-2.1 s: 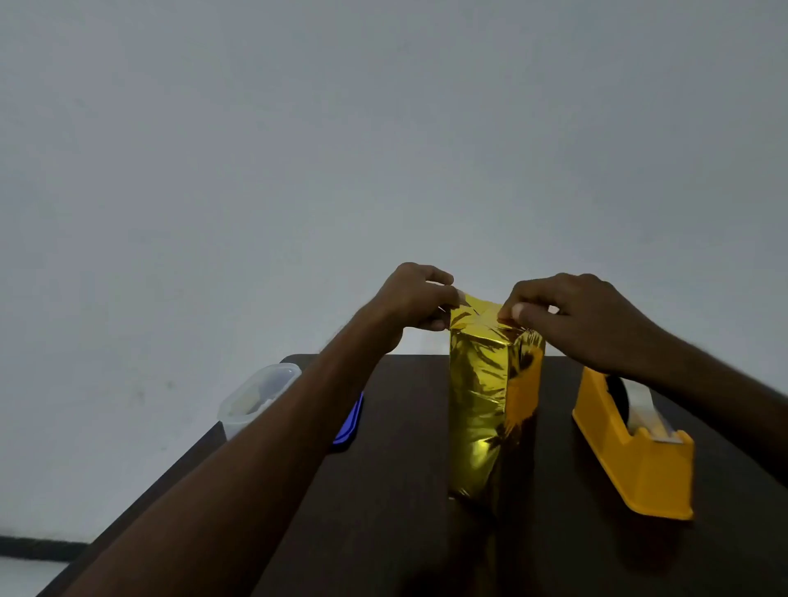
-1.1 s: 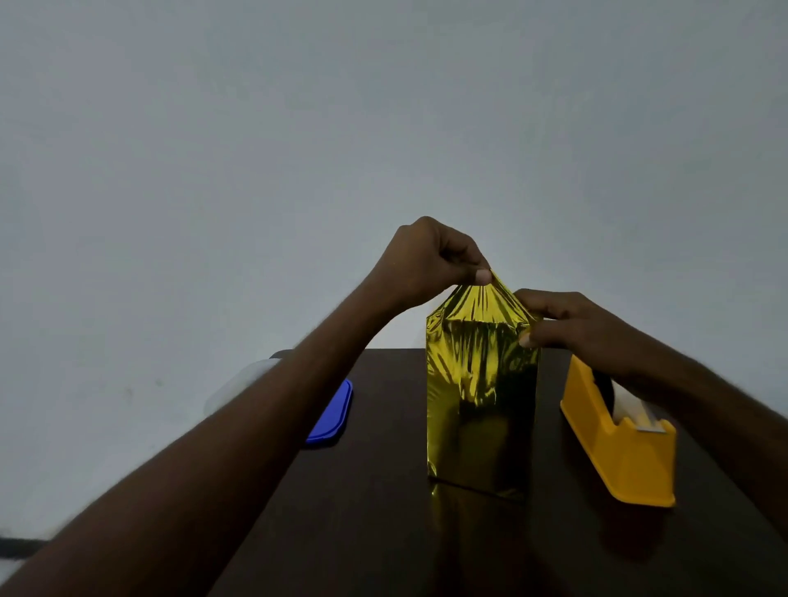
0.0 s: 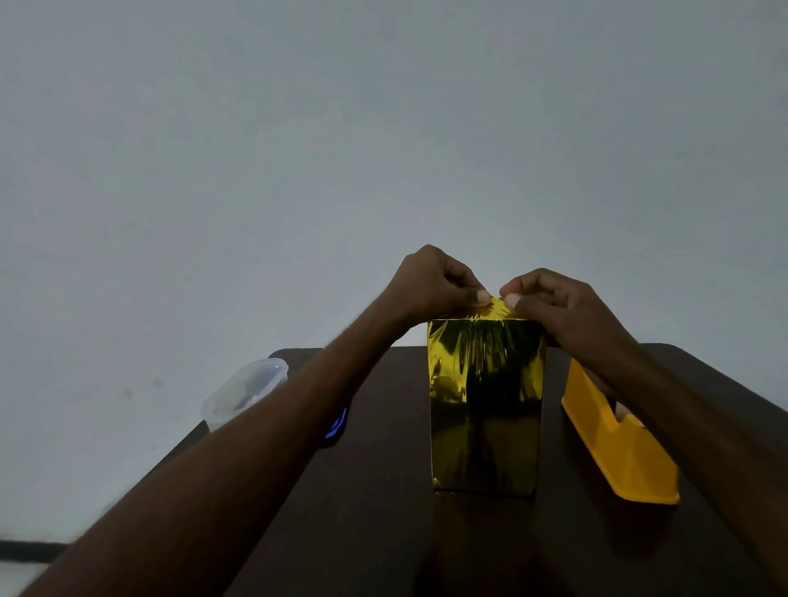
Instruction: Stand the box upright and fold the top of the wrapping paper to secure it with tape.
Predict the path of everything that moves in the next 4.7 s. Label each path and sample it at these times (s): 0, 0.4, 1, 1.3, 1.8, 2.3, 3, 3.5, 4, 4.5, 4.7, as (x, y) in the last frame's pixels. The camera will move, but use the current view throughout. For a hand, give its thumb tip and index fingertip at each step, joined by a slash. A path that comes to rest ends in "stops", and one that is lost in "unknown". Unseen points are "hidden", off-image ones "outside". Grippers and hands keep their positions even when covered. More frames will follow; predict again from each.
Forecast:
piece of clear tape: hidden hidden hidden hidden hidden hidden (657, 443) (651, 444) (656, 452) (584, 293) (510, 257)
left hand: (486, 293)/(481, 294) (483, 301)/(486, 289) (507, 328)/(493, 306) (503, 340)/(480, 287) (508, 339)/(483, 286) (516, 336)/(489, 288) (513, 338)/(487, 290) (515, 338)/(488, 290) (515, 340)/(488, 291) (514, 341)/(486, 286) (512, 340)/(484, 285)
right hand: (511, 296)/(502, 294) (515, 302)/(499, 303) (523, 298)/(498, 300) (532, 294)/(501, 299) (626, 379)/(648, 386) (609, 398)/(648, 395) (665, 456)/(660, 462) (650, 458)/(650, 464) (656, 466)/(652, 470) (604, 292)/(596, 297) (522, 261)/(519, 266)

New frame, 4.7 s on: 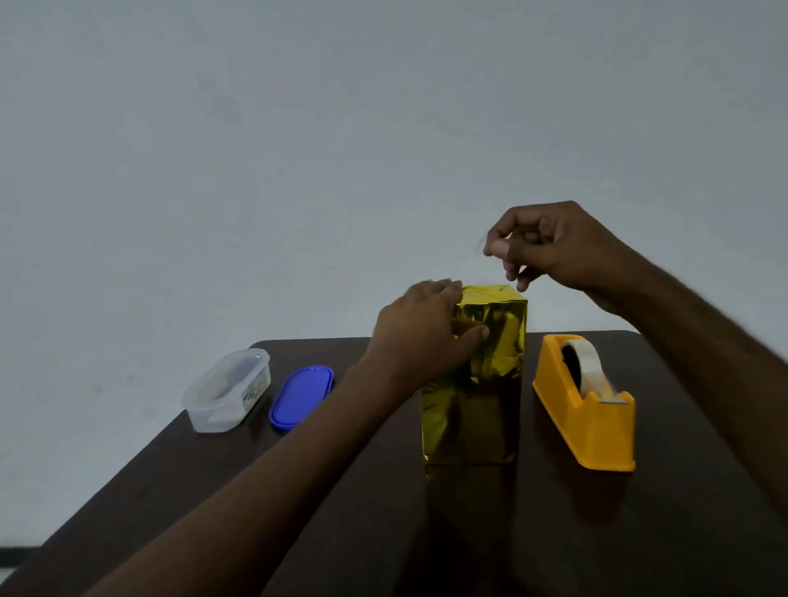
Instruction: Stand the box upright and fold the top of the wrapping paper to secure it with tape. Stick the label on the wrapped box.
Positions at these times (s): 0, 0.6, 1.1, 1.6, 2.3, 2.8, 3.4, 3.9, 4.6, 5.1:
gold foil wrapped box: (473, 378) (473, 376) (475, 377) (473, 376) (471, 378) (471, 378) (466, 372) (448, 373) (435, 413) (435, 413)
clear plastic container: (228, 390) (228, 390) (228, 390) (228, 390) (228, 390) (228, 390) (228, 390) (228, 390) (228, 390) (246, 381)
piece of clear tape: (483, 245) (469, 281) (465, 294) hidden hidden hidden hidden hidden hidden hidden
left hand: (485, 322)/(460, 272) (484, 321)/(456, 281) (481, 320)/(455, 296) (465, 303)/(447, 318) (444, 285)/(442, 293) (447, 281)/(446, 292) (434, 306)/(423, 281) (421, 339)/(419, 358) (383, 361)/(378, 390) (249, 385)/(250, 389)
right hand: (494, 248)/(491, 253) (468, 271)/(471, 279) (458, 283)/(476, 277) (472, 290)/(476, 303) (478, 283)/(477, 291) (482, 281)/(480, 292) (497, 315)/(511, 286) (471, 338)/(480, 359) (441, 346)/(465, 353) (252, 424)/(291, 381)

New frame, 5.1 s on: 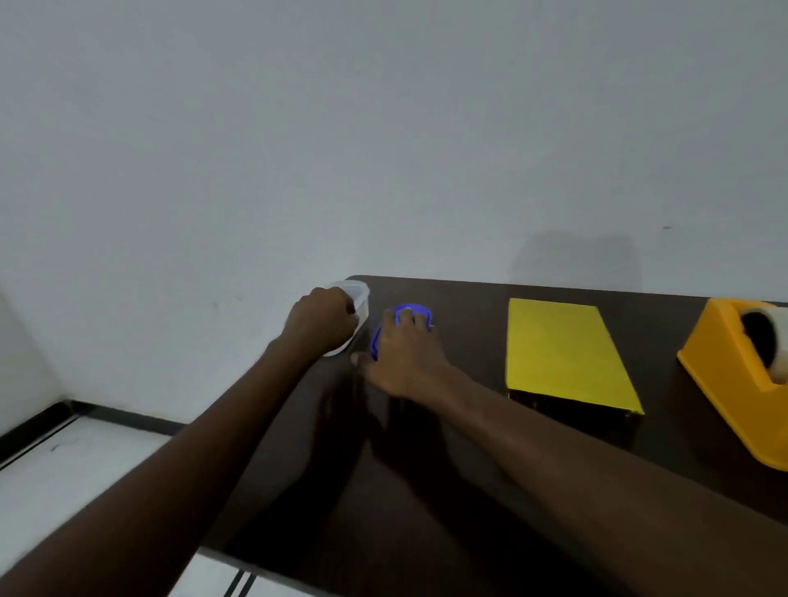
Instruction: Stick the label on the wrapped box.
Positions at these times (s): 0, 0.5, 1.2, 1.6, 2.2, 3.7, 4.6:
clear plastic container: (350, 310) (330, 325) stops
white gift label with red picture: hidden hidden (337, 319) (340, 286) (473, 273) (619, 255) (617, 253)
left hand: (351, 315)/(350, 319) (326, 309)/(338, 303) (342, 317)/(345, 306) (338, 259)/(340, 258) (477, 233)/(482, 232) (609, 254)/(606, 256) (609, 255)/(606, 259)
right hand: (355, 354)/(391, 316) (336, 362)/(372, 328) (339, 363)/(374, 326) (347, 350)/(377, 316) (514, 253)/(520, 251) (623, 263)/(608, 267) (627, 260)/(628, 259)

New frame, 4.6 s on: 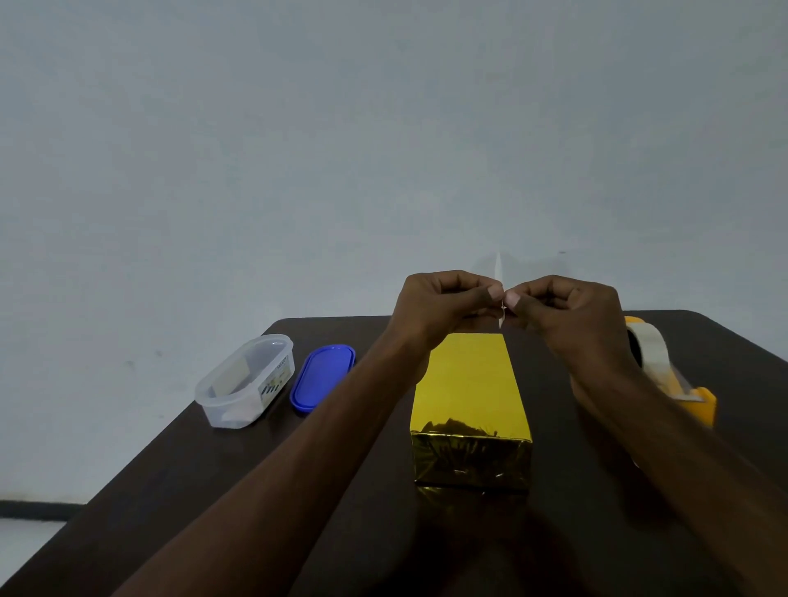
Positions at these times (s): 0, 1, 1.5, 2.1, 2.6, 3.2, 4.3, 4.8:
white gift label with red picture: (500, 289) (507, 295) (506, 295) (506, 297) (506, 297) (508, 296) (512, 304) (486, 304)
white label backing paper: hidden hidden hidden hidden hidden hidden (477, 303) (417, 304)
left hand: (492, 292)/(493, 294) (493, 298)/(499, 291) (494, 303)/(499, 295) (496, 303)/(500, 295) (499, 301)/(501, 298) (501, 302)/(503, 297) (452, 300)/(457, 289) (375, 309)/(380, 302)
right hand: (509, 295)/(509, 294) (515, 299)/(512, 299) (514, 301)/(511, 302) (515, 305)/(510, 305) (517, 307)/(509, 309) (519, 304)/(508, 309) (538, 308)/(532, 315) (535, 303)/(520, 302)

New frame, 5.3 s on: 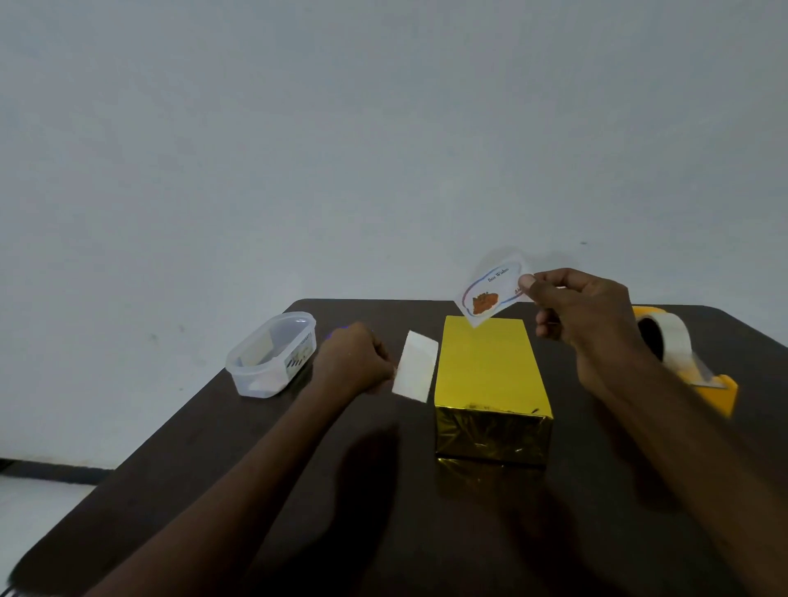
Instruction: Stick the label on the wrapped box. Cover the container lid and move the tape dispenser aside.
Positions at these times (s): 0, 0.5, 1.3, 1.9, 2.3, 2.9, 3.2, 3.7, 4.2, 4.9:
blue oval lid: (349, 351) (349, 351) (349, 351) (349, 351) (349, 351) (349, 351) (342, 334) (317, 317) (273, 313) (263, 338)
white gift label with red picture: (492, 291) (496, 289) (487, 320) (486, 327) stops
white label backing paper: (415, 367) (406, 406) stops
left hand: (383, 366)/(388, 367) (464, 290)/(460, 304) (462, 320)/(448, 321) (461, 320)/(447, 322) (458, 313)/(460, 315) (439, 332)/(429, 320) (392, 360)/(362, 358) (319, 327)/(309, 325) (246, 305)/(248, 311) (242, 342)/(235, 343)
right hand: (523, 277)/(526, 280) (520, 289)/(523, 290) (509, 315)/(517, 326) (507, 321)/(517, 331) (510, 321)/(512, 312) (502, 330)/(508, 319) (436, 304)/(438, 306) (359, 332)/(366, 338) (290, 324)/(316, 311) (284, 342)/(299, 334)

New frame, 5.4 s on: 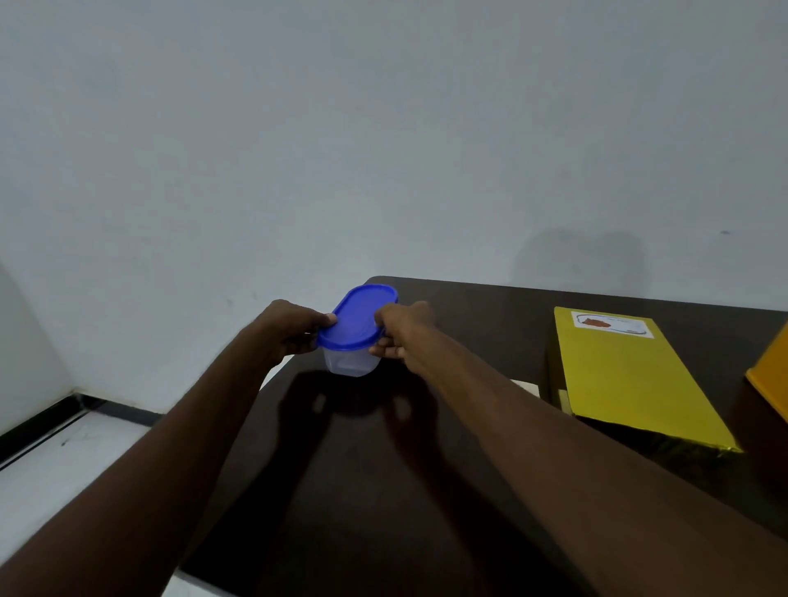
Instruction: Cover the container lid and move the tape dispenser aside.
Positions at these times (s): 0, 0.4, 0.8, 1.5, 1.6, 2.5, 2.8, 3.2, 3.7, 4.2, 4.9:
gold foil wrapped box: (630, 383) (630, 383) (630, 383) (630, 383) (630, 383) (630, 383) (630, 383) (630, 383) (630, 383) (630, 383) (624, 354)
yellow tape dispenser: (771, 369) (771, 369) (771, 369) (771, 369) (771, 369) outside outside outside outside stops
clear plastic container: (356, 345) (368, 329) (367, 321) (359, 313) stops
blue oval lid: (358, 315) (371, 303) (369, 297) (361, 295) stops
white gift label with red picture: (612, 325) (612, 325) (612, 325) (612, 325) (612, 325) (612, 325) (612, 325) (612, 325) (612, 325) (612, 325) (620, 298)
left hand: (337, 321)/(324, 327) (345, 308)/(342, 314) (345, 290)/(343, 304) (589, 242)/(585, 275) (668, 246)/(655, 285) outside outside outside outside (677, 306)/(642, 319) (607, 321)/(580, 328)
right hand: (380, 324)/(389, 322) (377, 311)/(391, 309) (383, 299)/(398, 302) (674, 271)/(698, 249) (764, 297)/outside outside outside outside outside (742, 355)/(750, 332) (648, 330)/(643, 324)

